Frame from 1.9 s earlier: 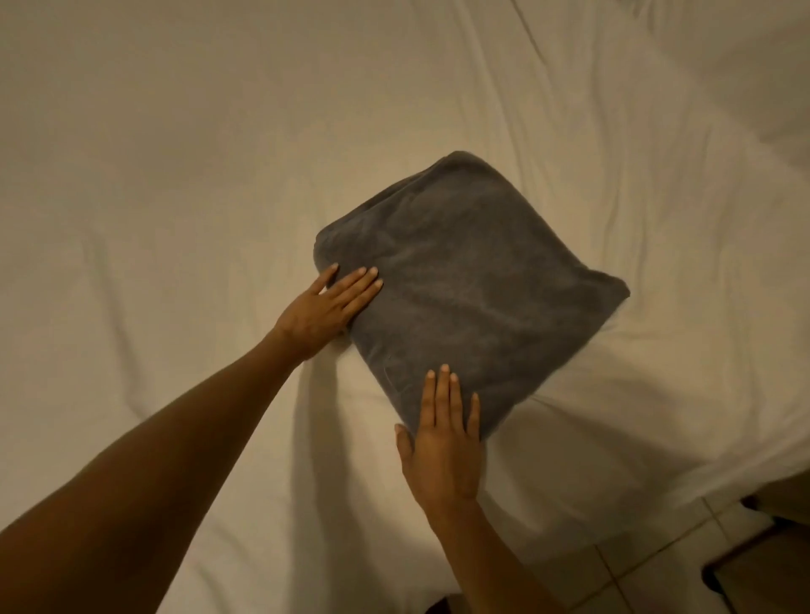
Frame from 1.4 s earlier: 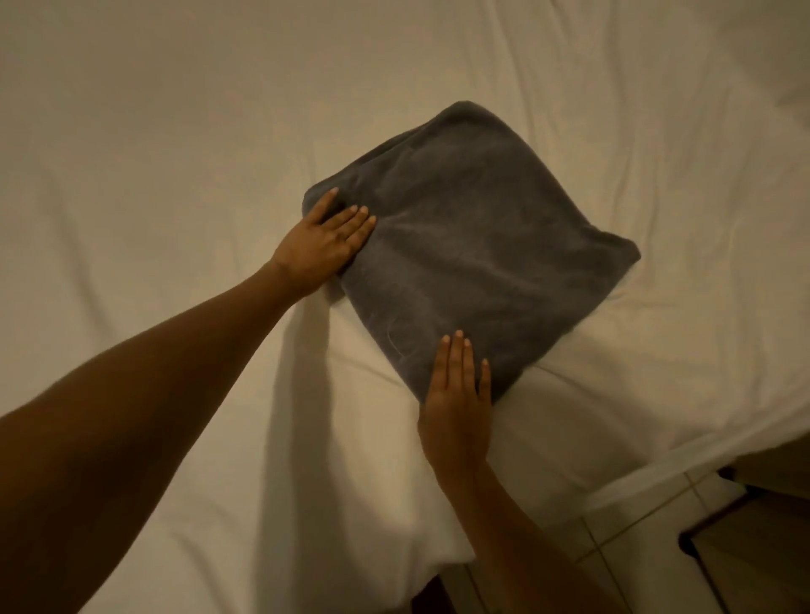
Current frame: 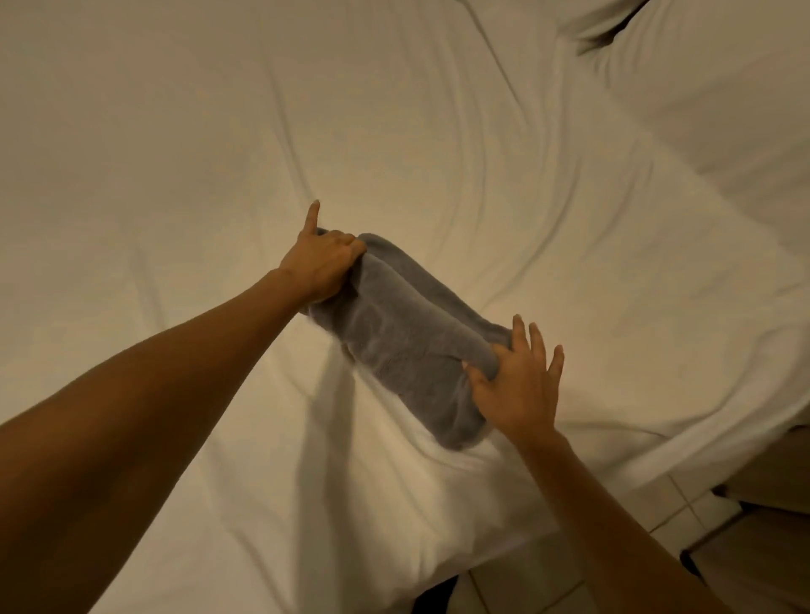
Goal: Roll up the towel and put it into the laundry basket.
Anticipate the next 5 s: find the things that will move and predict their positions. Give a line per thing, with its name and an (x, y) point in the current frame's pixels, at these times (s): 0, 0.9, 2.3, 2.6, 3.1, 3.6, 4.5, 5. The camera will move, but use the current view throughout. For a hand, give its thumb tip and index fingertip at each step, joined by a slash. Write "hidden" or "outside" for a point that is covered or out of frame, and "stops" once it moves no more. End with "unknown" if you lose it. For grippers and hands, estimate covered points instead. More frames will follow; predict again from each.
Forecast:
gray towel: (408, 335) (431, 315) (426, 314) (418, 313) (428, 313) (445, 303) (413, 337) (407, 332)
left hand: (359, 264)/(360, 253) (419, 293)/(408, 258) (474, 425)/(457, 377) (465, 396)/(444, 368) (468, 390)/(453, 362) (468, 371)/(435, 336) (426, 432)/(424, 403) (414, 416)/(403, 392)
right hand: (470, 358)/(482, 350) (477, 342)/(486, 315) (518, 379)/(496, 335) (497, 362)/(479, 324) (508, 358)/(487, 322) (496, 337)/(485, 304) (457, 443)/(459, 372) (453, 427)/(453, 365)

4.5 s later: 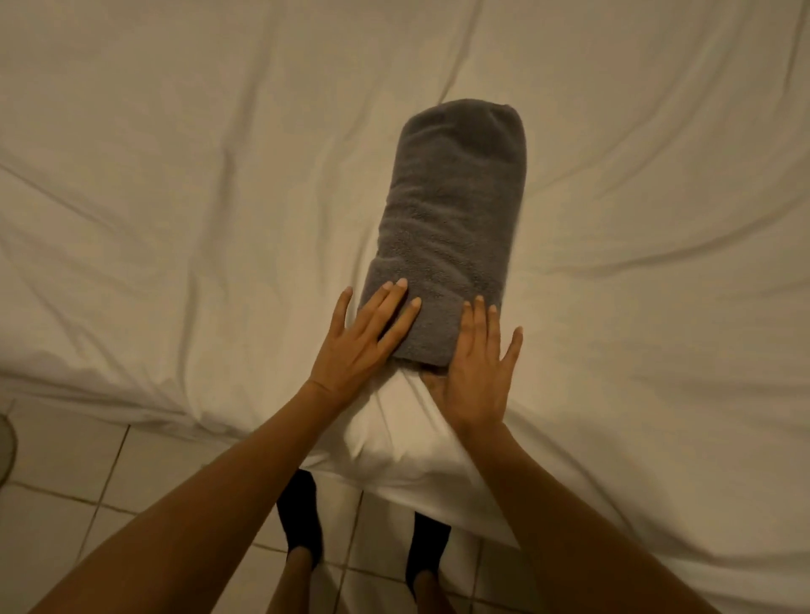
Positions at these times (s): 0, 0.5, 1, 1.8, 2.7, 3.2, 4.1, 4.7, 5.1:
gray towel: (451, 232) (449, 224) (459, 215) hidden hidden hidden outside outside outside
left hand: (395, 326)/(411, 295) (395, 303)/(402, 275) (405, 326)/(411, 251) unknown
right hand: (418, 367)/(471, 303) (427, 351)/(471, 296) (482, 343)/(506, 270) unknown

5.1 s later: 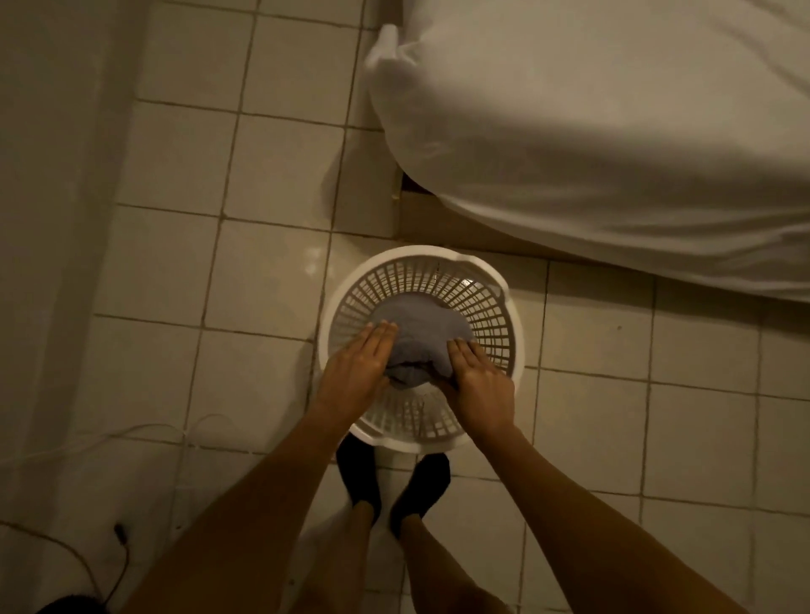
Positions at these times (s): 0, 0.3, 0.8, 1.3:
gray towel: (418, 334) (424, 323) (409, 350) (410, 354)
left hand: (374, 393)/(385, 338) (379, 371)/(391, 321) (397, 392)/(402, 352) (398, 373)/(391, 361)
right hand: (436, 385)/(450, 349) (437, 353)/(451, 324) (422, 404)/(427, 371) (428, 381)/(434, 370)

